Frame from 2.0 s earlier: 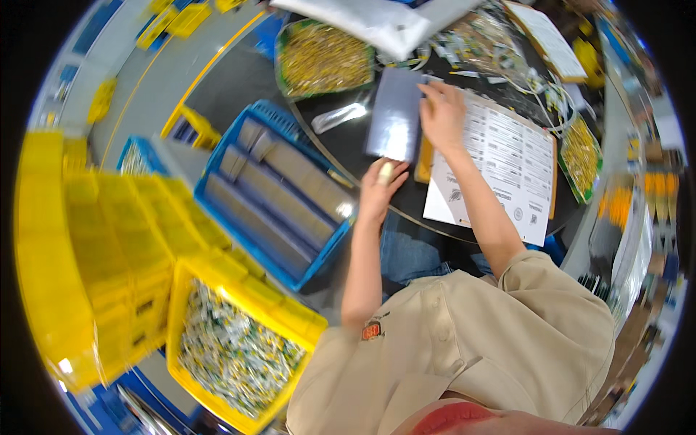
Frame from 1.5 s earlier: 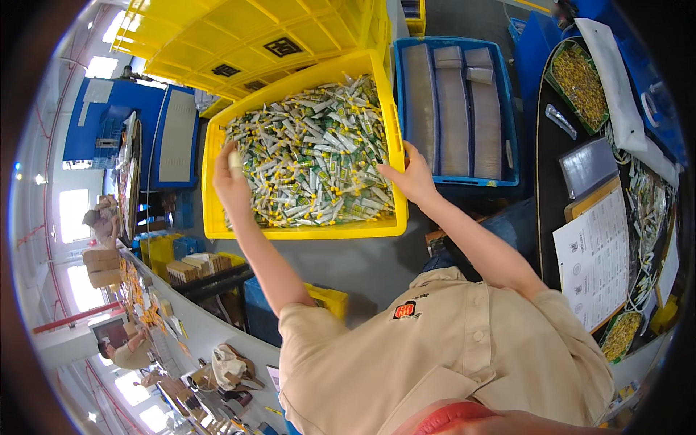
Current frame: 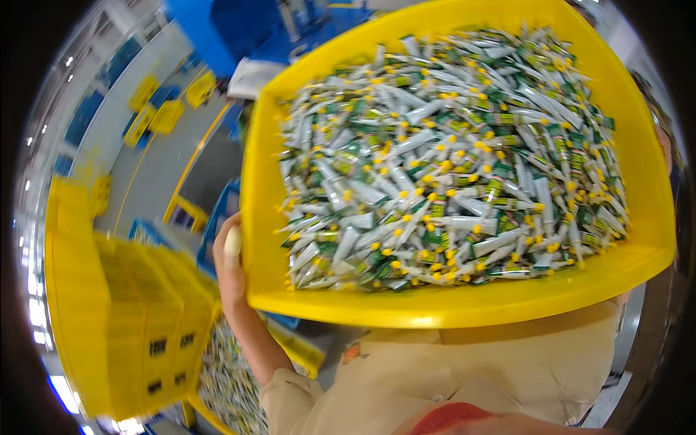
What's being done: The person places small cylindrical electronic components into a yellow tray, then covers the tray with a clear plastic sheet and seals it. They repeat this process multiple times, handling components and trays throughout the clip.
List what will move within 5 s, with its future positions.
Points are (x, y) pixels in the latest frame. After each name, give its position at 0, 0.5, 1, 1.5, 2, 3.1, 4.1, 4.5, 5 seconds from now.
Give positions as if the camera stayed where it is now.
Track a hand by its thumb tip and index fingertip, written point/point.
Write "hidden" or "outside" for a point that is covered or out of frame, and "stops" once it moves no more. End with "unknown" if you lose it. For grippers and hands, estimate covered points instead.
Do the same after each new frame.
yellow plastic crate: (451, 169) (501, 106) (503, 104) (509, 121) (458, 115) (278, 324) (295, 222) stops
stack of clear plastic blisters: hidden hidden hidden hidden hidden hidden hidden (347, 148) (414, 122)
heap of glue tubes: (446, 163) (471, 84) (439, 85) (421, 90) hidden (400, 61) (409, 60) (412, 59) (407, 72)
left hand: (235, 230)/(248, 220) (389, 93)/(388, 110) (393, 92)/(394, 116) (401, 93)/(395, 108) (383, 35)/(374, 31) (244, 433)/outside (343, 163)/(343, 154) (345, 150)/(344, 144) (416, 117)/(410, 116)

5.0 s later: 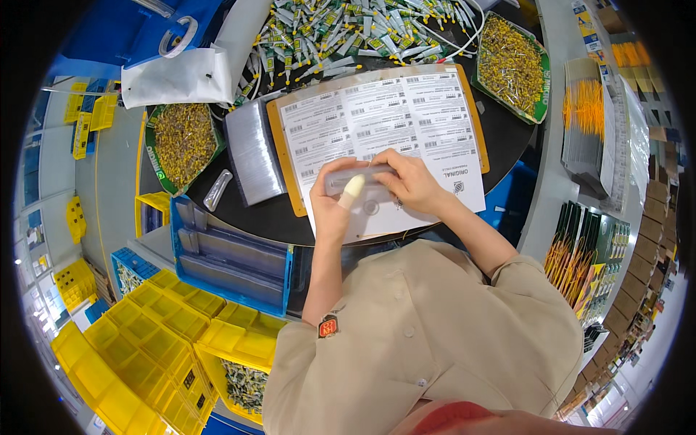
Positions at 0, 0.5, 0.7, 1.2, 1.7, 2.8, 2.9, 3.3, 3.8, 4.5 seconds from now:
printed backing card sheet: (381, 141) (388, 138) (429, 181) (614, 265) (607, 240) stops
stack of clear plastic blisters: (359, 179) (332, 260) (351, 276) (402, 214) (380, 180) (318, 192) (320, 203) (355, 151) (369, 160) (390, 143)
left hand: (361, 179)/(351, 167) (328, 247)/(322, 246) (332, 272)/(323, 262) (383, 193)/(382, 175) (381, 167)/(369, 165) (325, 180)/(321, 185) (326, 185)/(323, 190) (358, 137)/(353, 145) (373, 150)/(367, 158) (387, 128)/(382, 140)
right hand: (377, 187)/(371, 169) (306, 182)/(286, 189) (358, 155)/(351, 147) (606, 314)/(605, 322) (487, 167)/(482, 153) (336, 158)/(327, 145) (341, 176)/(331, 165) (366, 104)/(364, 99) (385, 131)/(375, 119) (404, 132)/(402, 125)

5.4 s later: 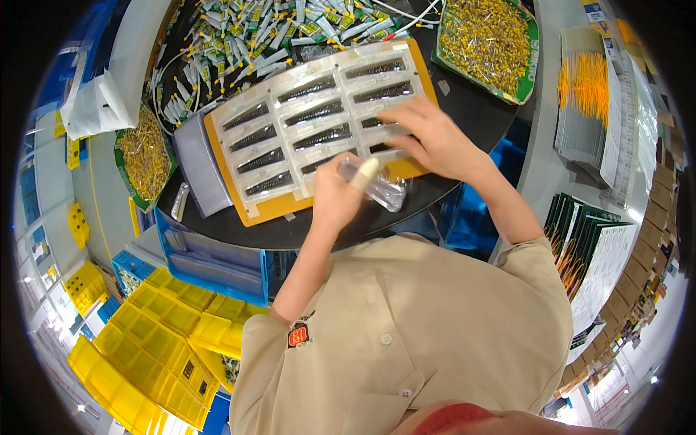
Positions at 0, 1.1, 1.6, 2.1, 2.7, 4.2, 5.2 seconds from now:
stack of clear plastic blisters: (372, 183) hidden (222, 227) stops
heap of glue tubes: (272, 38) outside (280, 1) (264, 15) stops
glue tube with yellow cap: hidden hidden hidden (327, 83) (285, 89) (311, 89) (311, 89)
left hand: (377, 166)/(372, 174) (253, 17)/outside (209, 34)/(203, 25) (237, 113)/(236, 94) (228, 83)/(219, 82) (279, 175)/(273, 146) (307, 109)/(306, 98)
right hand: (396, 140)/(390, 126) outside outside (344, 75)/(339, 66) (278, 98)/(274, 90) (331, 118)/(333, 110) (403, 80)/(387, 72)

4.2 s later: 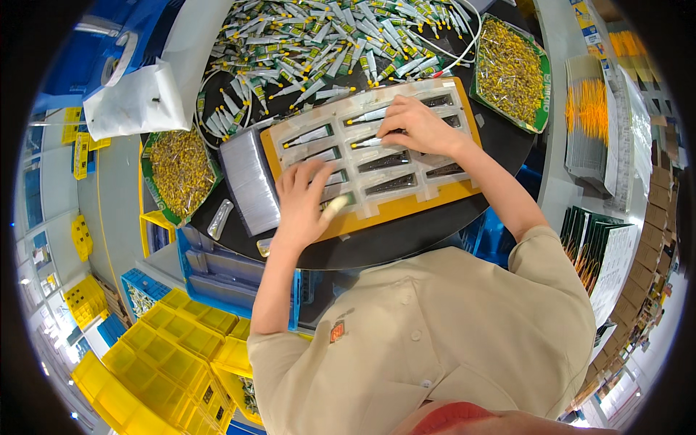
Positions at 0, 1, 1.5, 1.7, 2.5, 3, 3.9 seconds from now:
glue tube with yellow cap: hidden (381, 132) (395, 162) stops
glue tube with yellow cap: hidden hidden (399, 31) (450, 99) (429, 127) (433, 123) hidden
glue tube with yellow cap: hidden hidden hidden hidden (403, 180) (382, 182) hidden
glue tube with yellow cap: hidden hidden hidden hidden hidden (454, 163) (442, 173)
left hand: (336, 196)/(331, 168) (369, 135)/(369, 124) (374, 119)/(367, 113) (355, 73)/(339, 59) (391, 187)/(397, 175) (447, 171)/(461, 161) (472, 117)/(487, 105)
right hand: (386, 145)/(387, 137) (446, 113)/(434, 105) (394, 35)/(394, 28) (446, 107)/(442, 98) (454, 130)/(447, 122) (510, 79)/(506, 70) (516, 36)/(508, 32)

